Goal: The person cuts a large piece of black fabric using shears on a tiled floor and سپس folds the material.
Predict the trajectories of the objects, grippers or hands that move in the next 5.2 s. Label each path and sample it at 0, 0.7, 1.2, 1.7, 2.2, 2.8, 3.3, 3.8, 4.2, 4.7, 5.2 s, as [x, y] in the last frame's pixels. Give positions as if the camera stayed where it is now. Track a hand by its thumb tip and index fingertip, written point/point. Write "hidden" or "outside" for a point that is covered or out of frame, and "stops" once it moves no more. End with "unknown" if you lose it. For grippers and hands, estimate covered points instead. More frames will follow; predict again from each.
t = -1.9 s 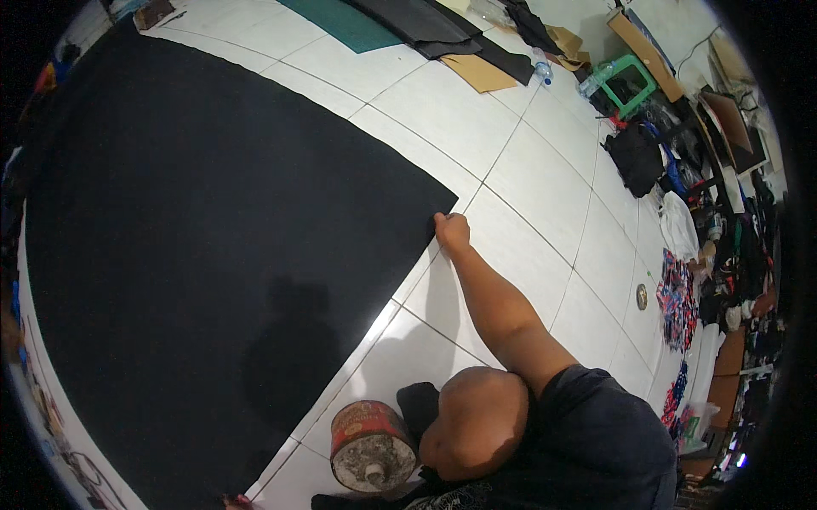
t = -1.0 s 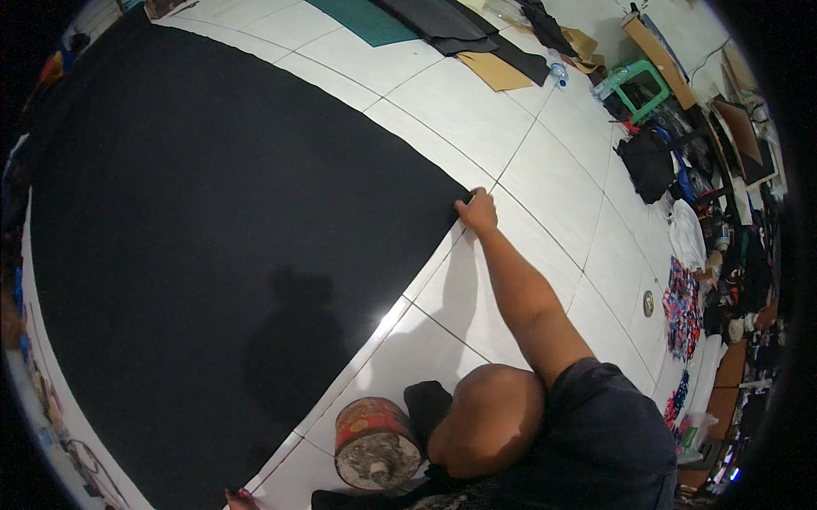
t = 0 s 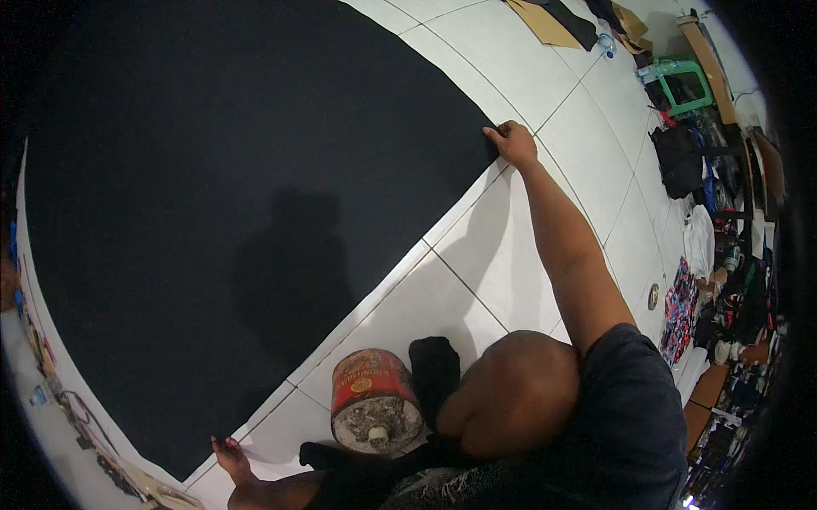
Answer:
large black fabric sheet: [211, 134] [207, 134] [208, 143] [152, 222] [110, 310] [105, 303] [144, 290] [130, 119] stops
red tin can: [375, 403] [375, 403] [375, 403] [375, 403] [375, 403] [375, 403] [375, 403] [365, 396] [278, 332] [272, 325] [265, 305]
left hand: [213, 437]/[218, 434] [210, 437]/[218, 437] [210, 436]/[217, 434] [203, 441]/[209, 438] [189, 462]/[187, 469] [187, 445]/[184, 457] [257, 406]/[240, 392] [256, 405]/[239, 391] [257, 404]/[228, 380] [246, 405]/[226, 388] outside
right hand: [491, 130]/[503, 132] [487, 131]/[502, 132] [417, 217]/[415, 199] [397, 275]/[383, 271] [396, 282]/[383, 263] [398, 285]/[390, 256] [358, 366]/[355, 336] [379, 412]/[378, 395] [290, 357]/[294, 335] [283, 362]/[271, 326] [654, 471]/[658, 438]

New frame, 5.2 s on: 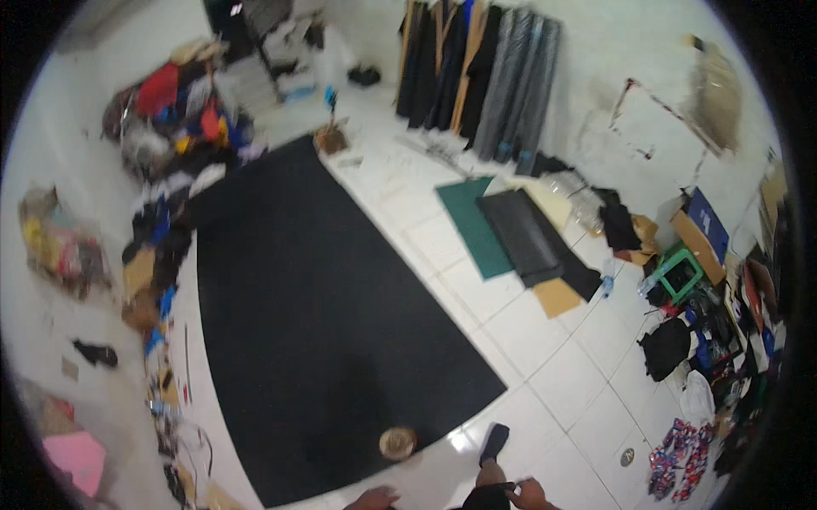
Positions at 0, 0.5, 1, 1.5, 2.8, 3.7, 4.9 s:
large black fabric sheet: [300, 300] [300, 300] [300, 300] [300, 300] [300, 300] [290, 215] [294, 204]
left hand: [391, 499]/[387, 491] [407, 431]/[409, 435] [424, 316]/[418, 326] [410, 208]/[404, 217] [370, 123]/[369, 127] [352, 178]/[350, 183] [334, 188]/[333, 193]
right hand: [499, 493]/[509, 488] [594, 396]/[598, 401] [575, 316]/[578, 325] [546, 235]/[549, 241] [357, 106]/[361, 108] [309, 171]/[313, 168] [305, 180]/[309, 180]

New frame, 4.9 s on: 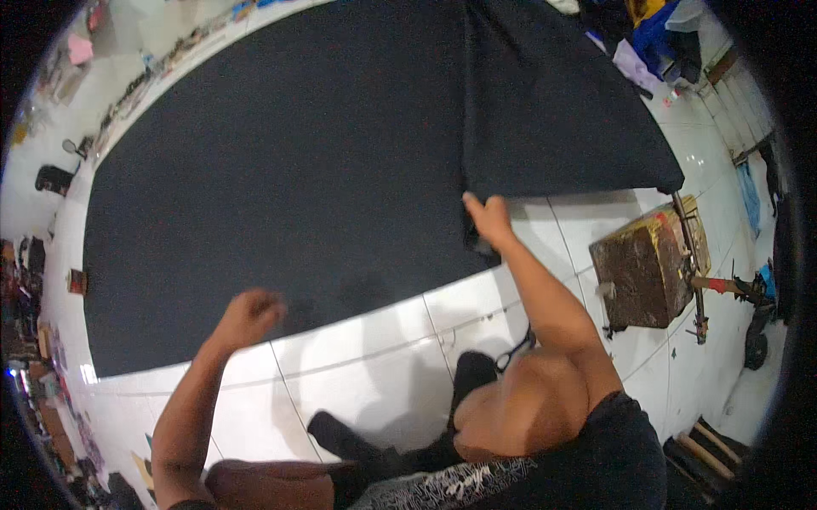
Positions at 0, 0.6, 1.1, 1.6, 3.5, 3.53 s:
large black fabric sheet: [319, 166] [329, 174] [326, 179] [318, 185] [295, 162] [290, 162]
left hand: [275, 318]/[273, 308] [332, 329]/[326, 307] [331, 327]/[325, 312] [331, 327]/[326, 313] [244, 341]/[249, 341] [244, 342]/[247, 344]
right hand: [464, 195]/[479, 213] [537, 230]/[543, 240] stops

